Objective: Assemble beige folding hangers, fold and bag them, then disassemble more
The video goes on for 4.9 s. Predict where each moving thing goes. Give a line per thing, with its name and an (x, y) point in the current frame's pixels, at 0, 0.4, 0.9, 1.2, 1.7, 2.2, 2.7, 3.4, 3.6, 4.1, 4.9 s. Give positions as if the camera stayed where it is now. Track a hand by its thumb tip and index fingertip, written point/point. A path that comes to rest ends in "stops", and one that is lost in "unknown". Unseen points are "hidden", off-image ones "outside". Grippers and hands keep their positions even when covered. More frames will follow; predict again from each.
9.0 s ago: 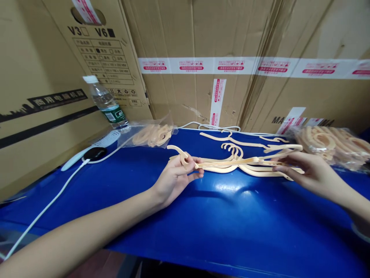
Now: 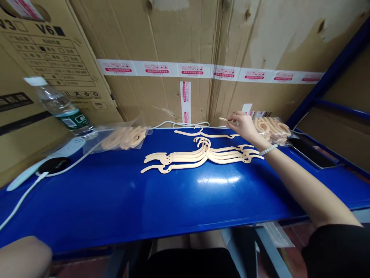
beige folding hanger: (201, 134) (201, 134) (201, 134) (201, 134) (201, 134) (201, 132) (206, 130) (216, 147) (216, 147) (215, 150) (215, 155)
beige hanger end piece: (226, 121) (221, 126) (221, 128) (217, 127) (192, 145) (165, 142) (143, 144) (156, 150) stops
right hand: (227, 121)/(226, 123) (221, 125)/(221, 128) (221, 127)/(221, 130) (217, 129)/(217, 133) (191, 149)/(193, 150) (214, 136)/(212, 136) (222, 139)/(222, 138) (227, 156)/(228, 155) stops

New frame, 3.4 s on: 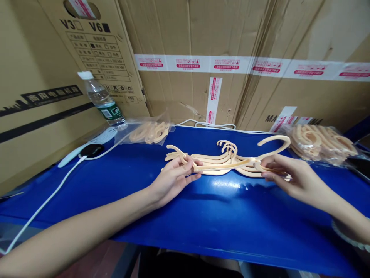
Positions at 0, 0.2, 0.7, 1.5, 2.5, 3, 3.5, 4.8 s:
beige folding hanger: (235, 168) (235, 168) (235, 168) (235, 168) (235, 168) (235, 168) (235, 168) (226, 145)
beige folding hanger: (252, 161) (252, 161) (251, 165) (249, 171) (247, 172) (253, 147) (237, 165) (227, 149)
beige hanger end piece: (180, 154) (180, 152) (180, 153) (179, 153) (169, 153) (178, 157) (176, 181) hidden
stack of beige hangers: (231, 158) (231, 158) (231, 158) (231, 158) (231, 158) (231, 158) (231, 158) (225, 141)
left hand: (198, 160)/(193, 163) (197, 160)/(192, 164) (198, 161)/(192, 165) (195, 161)/(189, 165) (195, 163)/(185, 166) (200, 174)/(201, 172) (210, 217)/(225, 200) (213, 186)/(214, 163)

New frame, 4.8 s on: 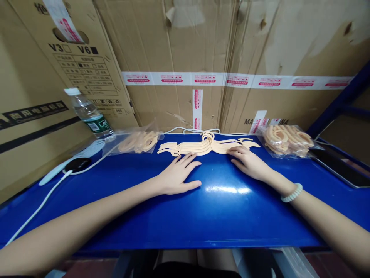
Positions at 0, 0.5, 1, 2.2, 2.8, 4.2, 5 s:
beige folding hanger: (211, 150) (210, 150) (211, 149) (215, 150) (215, 150) (217, 150) (228, 133)
left hand: (200, 184)/(200, 164) (195, 178)/(196, 160) (194, 176)/(193, 159) (187, 177)/(184, 185) (186, 168)/(176, 176) (189, 174)/(191, 169) (187, 160)/(188, 153)
right hand: (232, 159)/(225, 154) (235, 157)/(231, 147) (218, 155)/(219, 141) (239, 158)/(246, 166) (240, 159)/(244, 162) (242, 157)/(243, 159) (248, 152)/(251, 148)

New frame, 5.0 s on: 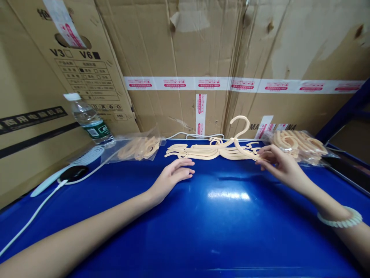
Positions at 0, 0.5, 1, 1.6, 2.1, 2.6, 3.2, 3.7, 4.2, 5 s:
beige folding hanger: (234, 140) (222, 152) (215, 155) (216, 154) (218, 158) (216, 194) (216, 190) (216, 190) (215, 192) (212, 187)
left hand: (191, 170)/(192, 162) (194, 177)/(192, 153) (192, 174)/(193, 168) (194, 171)/(193, 165) (195, 169)/(189, 159) (205, 181)/(193, 177) (208, 194)/(209, 178) (205, 201)/(215, 175) (205, 198)/(212, 182) (197, 189)/(203, 185)
right hand: (257, 161)/(260, 156) (251, 170)/(247, 168) (255, 168)/(246, 166) (254, 164)/(253, 146) (253, 163)/(248, 157) (235, 185)/(234, 184) (232, 197)/(217, 185) (232, 202)/(217, 187) (231, 195)/(219, 180) (234, 197)/(219, 188)

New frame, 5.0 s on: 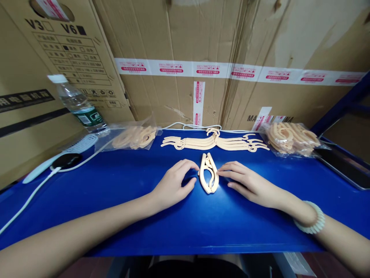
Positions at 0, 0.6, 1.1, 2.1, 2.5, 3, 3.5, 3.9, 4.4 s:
left hand: (193, 177)/(199, 173) (188, 174)/(190, 174) (193, 175)/(191, 173) (188, 176)/(190, 174) (195, 171)/(192, 170) (195, 165)/(181, 171) (188, 157)/(183, 167) (192, 165)/(191, 164) (189, 164)/(189, 161)
right hand: (229, 185)/(214, 176) (238, 171)/(228, 166) (241, 167)/(232, 163) (244, 164)/(238, 159) (252, 160)/(247, 156) (252, 159)/(247, 153) (249, 158)/(244, 144) (245, 155)/(240, 149) (245, 156)/(248, 157)

